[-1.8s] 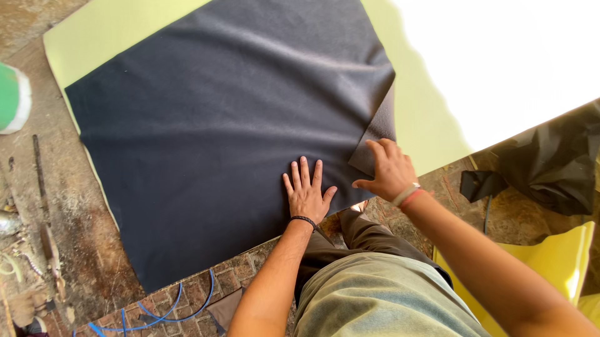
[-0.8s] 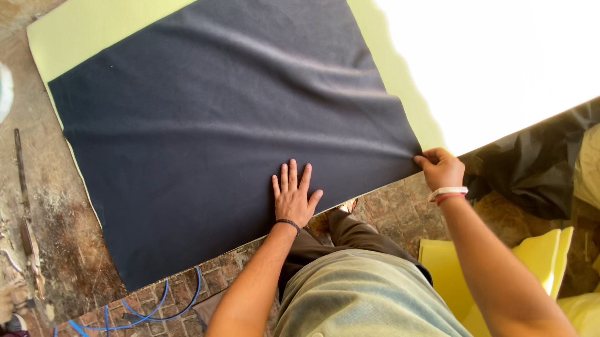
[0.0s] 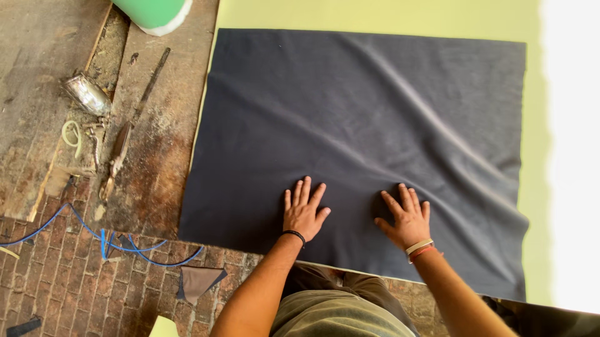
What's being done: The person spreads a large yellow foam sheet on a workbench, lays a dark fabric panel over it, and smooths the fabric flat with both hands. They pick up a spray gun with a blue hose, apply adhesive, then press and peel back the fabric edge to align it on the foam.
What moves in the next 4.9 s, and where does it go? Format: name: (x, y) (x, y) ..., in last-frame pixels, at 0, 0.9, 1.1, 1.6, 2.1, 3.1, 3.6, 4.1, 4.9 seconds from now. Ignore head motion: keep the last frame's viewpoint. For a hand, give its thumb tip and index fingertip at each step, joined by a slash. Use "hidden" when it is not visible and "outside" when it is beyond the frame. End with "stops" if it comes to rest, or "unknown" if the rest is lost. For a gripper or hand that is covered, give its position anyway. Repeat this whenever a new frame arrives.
dark fabric panel: (356, 154) (346, 139) (337, 128) (325, 121) (326, 142) (326, 119) (305, 111) (310, 113) (321, 154)
left hand: (328, 208)/(321, 182) (234, 70)/(219, 60) (232, 62)/(221, 59) (226, 57)/(217, 56) (221, 63)/(211, 63) (224, 55)/(215, 51) (273, 126)/(264, 103) (261, 82)/(251, 60) (221, 204)/(200, 187)
right hand: (377, 221)/(384, 191) (383, 66)/(391, 48) (382, 63)/(393, 56) (391, 45)/(398, 38) (415, 108)/(421, 103) unknown

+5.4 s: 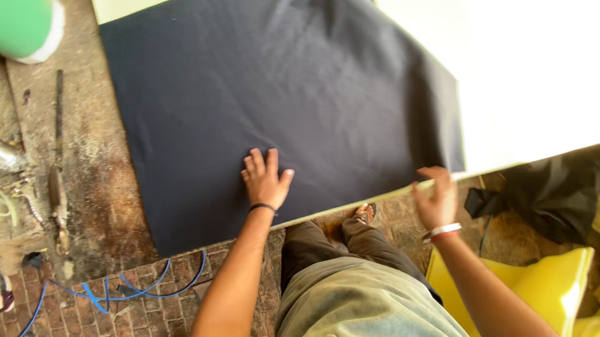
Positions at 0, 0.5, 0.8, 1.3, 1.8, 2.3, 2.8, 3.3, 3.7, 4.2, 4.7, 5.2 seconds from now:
dark fabric panel: (277, 108) (280, 106) (280, 103) (283, 106) (270, 103) (272, 120) (272, 103) (283, 101) (310, 100) (289, 95) (286, 95) (295, 74)
left hand: (289, 172)/(270, 150) (359, 198)/(363, 175) (358, 197)/(357, 183) (361, 185)/(354, 178) (309, 125)/(285, 105) (334, 66)/(316, 41) (334, 74)/(315, 51) (332, 26)/(315, 3) outside (400, 116)/(393, 86) (442, 186)/(439, 156) (327, 201)/(306, 188)
right hand: (413, 185)/(418, 171) (439, 155)/(449, 152) (434, 155)/(446, 151) (480, 150)/(494, 140) (462, 164)/(473, 149) (408, 38)/(409, 32) outside outside (413, 2)/(424, 2) (462, 166)/(465, 167) (460, 153)/(471, 142) (422, 121)/(417, 109)

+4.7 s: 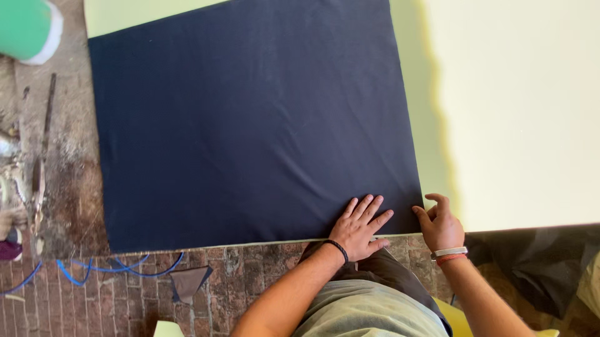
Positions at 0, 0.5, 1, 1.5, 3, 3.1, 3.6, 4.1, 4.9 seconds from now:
dark fabric panel: (258, 122) (261, 106) (256, 114) (257, 117) (243, 120) (248, 121) (256, 124) stops
long metal ruler blade: (48, 117) (48, 117) (48, 117) (48, 117) (48, 117) (48, 117) (48, 117) (48, 112) (122, 155)
left hand: (387, 242)/(390, 209) (276, 232)/(260, 216) (207, 237)/(199, 226) (229, 182)/(221, 156) (195, 226)/(182, 207) (191, 230)/(178, 212) (147, 210)/(145, 203) (88, 157)/(79, 146) (172, 201)/(175, 192)
right hand: (415, 210)/(429, 199) (382, 170)/(377, 158) (246, 169)/(241, 142) (209, 245)/(200, 231) (199, 232)/(190, 210) (203, 239)/(194, 217) (218, 210)/(218, 207) (171, 178)/(175, 176) (172, 201)/(183, 191)

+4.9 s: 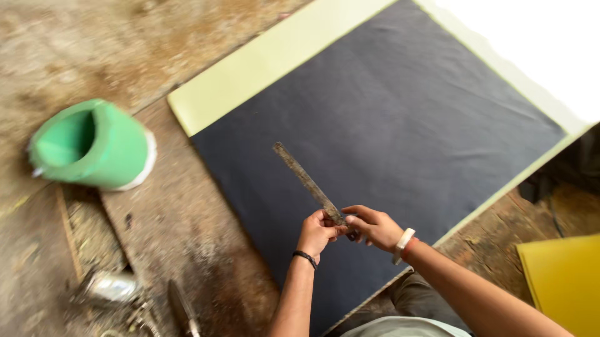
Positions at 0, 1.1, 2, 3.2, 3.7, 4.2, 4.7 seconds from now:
long metal ruler blade: (309, 184) (505, 48) outside (442, 17) (490, 58) (543, 108) outside
left hand: (342, 224)/(337, 217) (399, 97)/(379, 83) (393, 11)/outside (392, 17)/(379, 4) (484, 118)/(461, 99) (522, 164)/(499, 141) (531, 177)/(502, 155)
right hand: (351, 217)/(345, 211) (517, 101)/(510, 108) (406, 12)/(402, 2) (463, 69)/(457, 55) (506, 112)/(499, 96) (554, 160)/(546, 143) outside

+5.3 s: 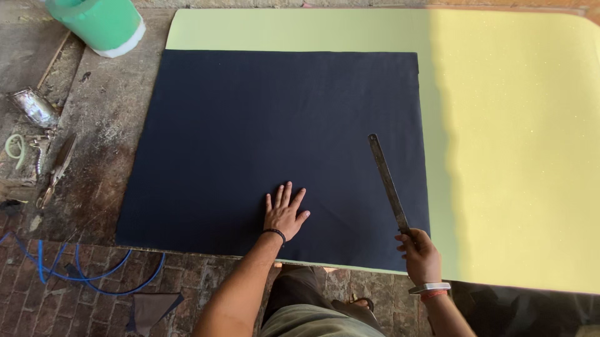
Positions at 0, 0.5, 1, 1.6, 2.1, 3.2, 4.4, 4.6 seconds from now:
long metal ruler blade: (388, 183) (266, 90) (207, 55) (226, 60) (282, 66) (355, 72) (360, 60) (359, 53)
left hand: (308, 211)/(303, 188) (224, 113)/(215, 95) (201, 71)/(179, 61) (200, 70)/(176, 60) (213, 77)/(190, 66) (346, 102)/(325, 82) stops
right hand: (403, 235)/(401, 232) (296, 107)/(298, 106) (239, 56)/(240, 55) (255, 55)/(253, 56) (312, 60)/(307, 61) (406, 70)/(399, 70) (392, 65)/(395, 64) (393, 60)/(397, 59)

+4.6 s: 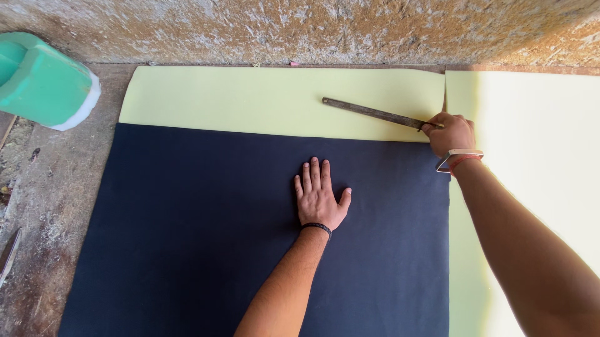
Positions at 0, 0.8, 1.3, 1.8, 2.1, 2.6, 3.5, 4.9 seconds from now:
long metal ruler blade: (375, 113) (566, 296) outside outside outside outside outside outside
wide yellow foam strip: (281, 103) (441, 219) (563, 307) outside stops
left hand: (347, 188)/(322, 160) (352, 210)/(334, 176) outside/(350, 320) outside outside outside outside outside

